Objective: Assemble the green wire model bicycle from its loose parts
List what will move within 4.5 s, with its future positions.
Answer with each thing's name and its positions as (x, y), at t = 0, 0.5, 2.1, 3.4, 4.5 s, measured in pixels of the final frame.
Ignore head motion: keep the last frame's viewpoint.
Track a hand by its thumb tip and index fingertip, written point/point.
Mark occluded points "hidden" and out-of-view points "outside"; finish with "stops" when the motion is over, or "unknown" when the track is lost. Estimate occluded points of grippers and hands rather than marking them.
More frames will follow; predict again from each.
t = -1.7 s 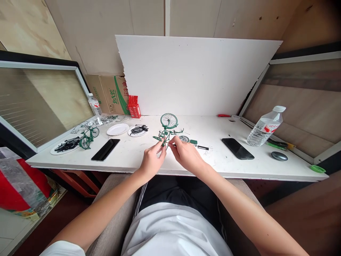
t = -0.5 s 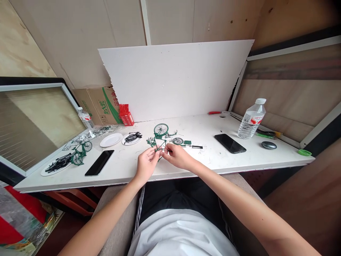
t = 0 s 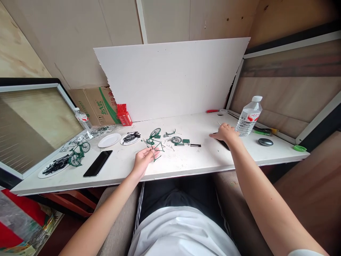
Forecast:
right hand: (209, 135)/(221, 126) (216, 140)/(228, 131) (220, 138)/(230, 135) (207, 122)/(211, 124) (162, 152)/(174, 149)

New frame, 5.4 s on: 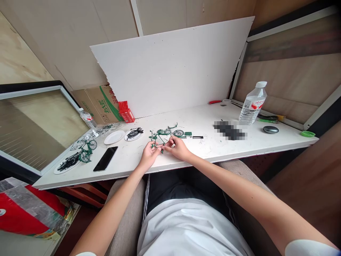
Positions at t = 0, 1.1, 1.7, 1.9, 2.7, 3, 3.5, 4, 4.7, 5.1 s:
green wire model bicycle frame with wheel: (158, 139) (151, 141) (149, 141) (150, 141) stops
small thin screwdriver: (169, 143) (168, 139) (165, 143) (166, 143) (166, 143) (166, 143) (166, 145) (165, 146) stops
right hand: (164, 147)/(173, 144) (167, 138)/(163, 137) (164, 143)/(162, 141) (164, 143)/(162, 142) (164, 143)/(162, 143) (164, 143)/(163, 142) (163, 143)/(165, 148) stops

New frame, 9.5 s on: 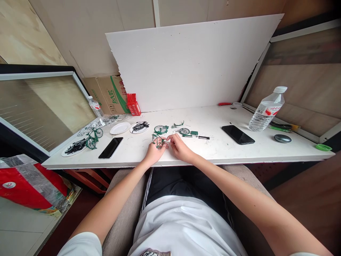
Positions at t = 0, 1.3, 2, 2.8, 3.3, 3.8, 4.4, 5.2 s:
small thin screwdriver: (169, 141) (169, 142) (169, 142) (169, 142) (169, 141) (169, 141) (170, 141) (177, 142)
right hand: (171, 143)/(167, 141) (169, 143)/(167, 144) (169, 142)/(168, 141) (172, 140)/(169, 139) (171, 141)/(169, 139) (172, 142)/(167, 140) (171, 142)/(169, 139) (182, 137)/(182, 137)

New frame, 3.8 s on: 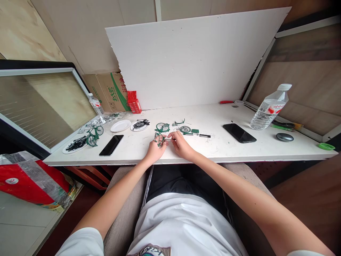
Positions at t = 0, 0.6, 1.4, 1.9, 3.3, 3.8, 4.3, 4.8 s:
small thin screwdriver: (170, 139) (171, 139) (178, 140) (178, 140) hidden hidden hidden (177, 138)
right hand: (173, 140)/(168, 138) (172, 140)/(170, 137) (183, 135)/(183, 135) (185, 134)/(182, 135) (173, 136)/(173, 136) (171, 140)/(171, 140) (170, 140)/(171, 140) (176, 139)/(178, 140)

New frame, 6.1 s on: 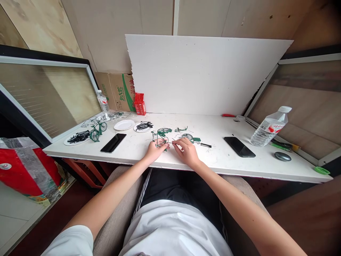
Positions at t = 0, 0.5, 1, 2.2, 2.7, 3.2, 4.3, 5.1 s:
right hand: (174, 145)/(171, 143) (175, 145)/(172, 143) (174, 145)/(172, 145) (173, 148)/(175, 149) stops

